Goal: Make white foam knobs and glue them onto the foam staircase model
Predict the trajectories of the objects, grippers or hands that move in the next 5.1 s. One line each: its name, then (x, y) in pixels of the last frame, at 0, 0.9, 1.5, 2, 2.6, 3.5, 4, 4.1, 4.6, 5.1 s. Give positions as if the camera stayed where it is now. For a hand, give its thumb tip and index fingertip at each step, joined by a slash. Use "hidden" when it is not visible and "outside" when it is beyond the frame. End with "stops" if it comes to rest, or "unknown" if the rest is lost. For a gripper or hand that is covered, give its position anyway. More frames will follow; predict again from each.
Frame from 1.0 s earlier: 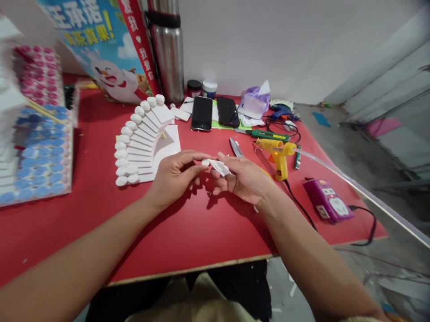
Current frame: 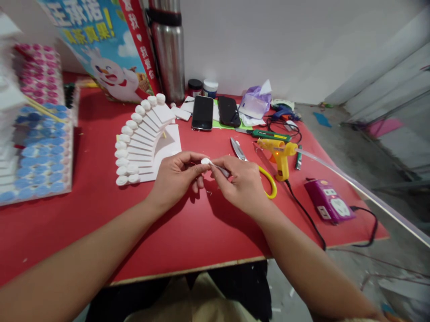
left hand: (213, 164)/(210, 162) (213, 173)/(206, 168) (212, 163)/(210, 160) (209, 164)/(213, 161) (213, 169)/(212, 163) (209, 167)/(212, 160) (215, 169)/(211, 164) (217, 170)/(210, 165) (212, 167)/(210, 162) (215, 168)/(211, 170)
right hand: (212, 167)/(209, 170) (210, 170)/(207, 178) (208, 165)/(212, 166) (214, 160)/(217, 164) (213, 169)/(212, 172) (211, 167)/(215, 163) (213, 164)/(214, 169) (214, 166)/(212, 170) (215, 173)/(212, 168) (217, 165)/(218, 166)

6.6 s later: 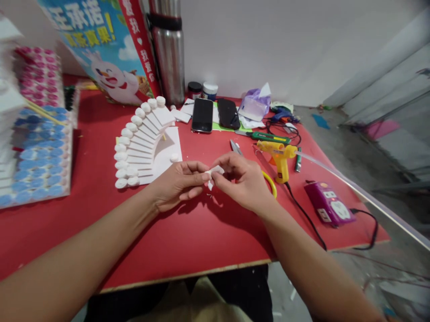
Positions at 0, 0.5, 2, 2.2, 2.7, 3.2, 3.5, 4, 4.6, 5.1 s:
white foam strip rolled into a knob: (212, 175) (209, 171) (204, 173) (204, 173) (207, 169) (206, 166) (203, 165) (210, 172) (204, 165) (210, 168)
yellow hot glue gun: (279, 154) (279, 154) (279, 154) (279, 154) (279, 154) (279, 154) (279, 154) (279, 153) (292, 148) (269, 180)
left hand: (215, 175)/(210, 176) (214, 176)/(209, 174) (216, 181)/(206, 174) (216, 181)/(206, 172) (215, 175)/(206, 169) (208, 171)/(212, 170) (203, 170)/(211, 167) (210, 176)/(212, 172) (205, 166)/(207, 170) (212, 169)/(208, 167)
right hand: (214, 175)/(215, 173) (223, 161)/(221, 162) (213, 175)/(209, 180) (212, 176)/(209, 182) (205, 171)/(212, 173) (235, 158)/(239, 171) (279, 180)/(281, 181) (275, 164)/(280, 169) (275, 155)/(276, 159) (254, 187)/(254, 203)

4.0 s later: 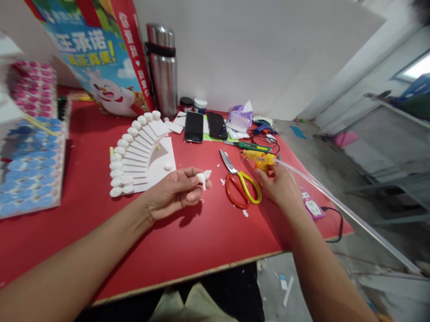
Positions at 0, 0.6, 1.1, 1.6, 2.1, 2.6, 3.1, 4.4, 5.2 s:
white foam strip rolled into a knob: (203, 178) (197, 172) (202, 174) (201, 176) (201, 175) (198, 170) (199, 172) (200, 171) (204, 175)
yellow hot glue gun: (261, 160) (270, 157) (251, 182) (241, 185) (241, 185) (249, 184) (239, 184) (269, 160) (263, 160)
left hand: (203, 181)/(204, 177) (198, 172)/(199, 176) (204, 175)/(200, 173) (206, 175)/(202, 175) (206, 175)/(202, 174) (197, 171)/(196, 173) (198, 173)/(198, 175) (197, 172)/(197, 175) (204, 176)/(203, 176)
right hand: (258, 170)/(263, 174) (258, 162)/(259, 165) (240, 189)/(241, 204) (229, 194)/(231, 202) (229, 193)/(234, 204) (235, 192)/(236, 201) (227, 194)/(228, 200) (254, 164)/(254, 174) unknown

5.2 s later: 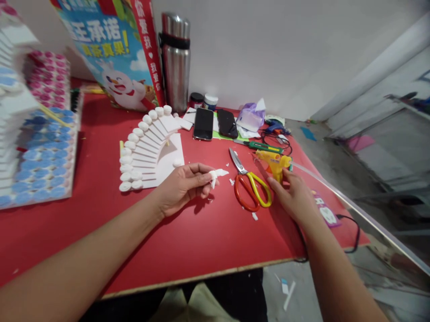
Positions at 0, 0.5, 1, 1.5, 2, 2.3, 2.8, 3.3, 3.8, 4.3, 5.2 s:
white foam strip rolled into a knob: (216, 175) (215, 172) (210, 170) (211, 171) (210, 174) (209, 173) (209, 169) stops
left hand: (216, 176)/(214, 175) (216, 174)/(210, 172) (213, 171)/(208, 171) (214, 172)/(208, 173) (215, 174)/(209, 174) (214, 173)/(208, 172) (211, 170)/(208, 167) (211, 171)/(208, 169) (213, 171)/(207, 170) (212, 170)/(205, 169) (212, 169)/(204, 168)

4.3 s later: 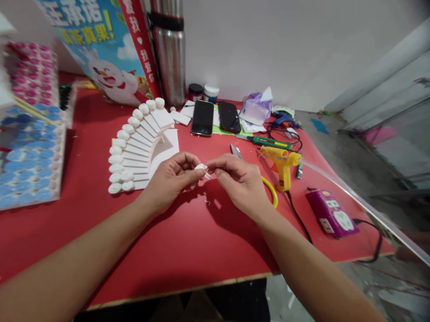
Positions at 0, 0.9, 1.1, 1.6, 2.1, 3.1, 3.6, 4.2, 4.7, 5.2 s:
white foam strip rolled into a knob: (202, 170) (203, 169) (203, 167) (202, 171) (204, 170) (203, 168) (204, 171) (204, 173) (202, 171) (197, 162)
yellow hot glue gun: (282, 159) (282, 159) (282, 159) (282, 159) (282, 159) (282, 159) (282, 160) (276, 180) (251, 186) (243, 170)
left hand: (207, 170)/(200, 168) (207, 170)/(198, 167) (206, 169)/(198, 168) (208, 172)/(199, 175) (205, 168)/(201, 171) (205, 169)/(198, 168) (205, 170)/(199, 170) (210, 173)/(200, 173) (209, 172)/(199, 172) (203, 162)/(191, 163)
right hand: (217, 170)/(205, 171) (227, 166)/(208, 158) (218, 173)/(197, 164) (210, 181)/(202, 174) (220, 172)/(203, 162) (259, 181)/(258, 194) (273, 172)/(281, 178) (259, 188)/(257, 199) (238, 195)/(245, 210) (232, 182)/(245, 198)

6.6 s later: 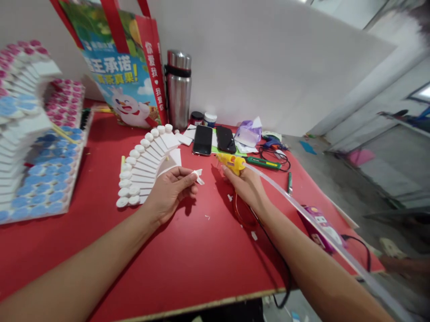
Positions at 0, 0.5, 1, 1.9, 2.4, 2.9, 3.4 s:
white foam strip rolled into a knob: (198, 175) (198, 176) (201, 178) (202, 180) (201, 179) (202, 180) (204, 184)
yellow hot glue gun: (232, 164) (253, 164) (233, 167) (233, 167) (238, 164) (240, 163) (238, 160)
scissors with red and yellow handles: (240, 206) (240, 206) (240, 206) (253, 204) (259, 203) (269, 207) (269, 191)
left hand: (201, 175)/(192, 176) (201, 175)/(192, 177) (201, 176)/(195, 177) (203, 178)/(196, 181) (202, 178)/(196, 181) (203, 179)/(197, 181) (206, 183)/(200, 182)
right hand: (223, 167)/(227, 179) (242, 166)/(241, 178) (228, 175)/(236, 185) (229, 181)/(238, 183) (241, 177)/(249, 181) (246, 181)/(249, 181) (215, 177)/(208, 175)

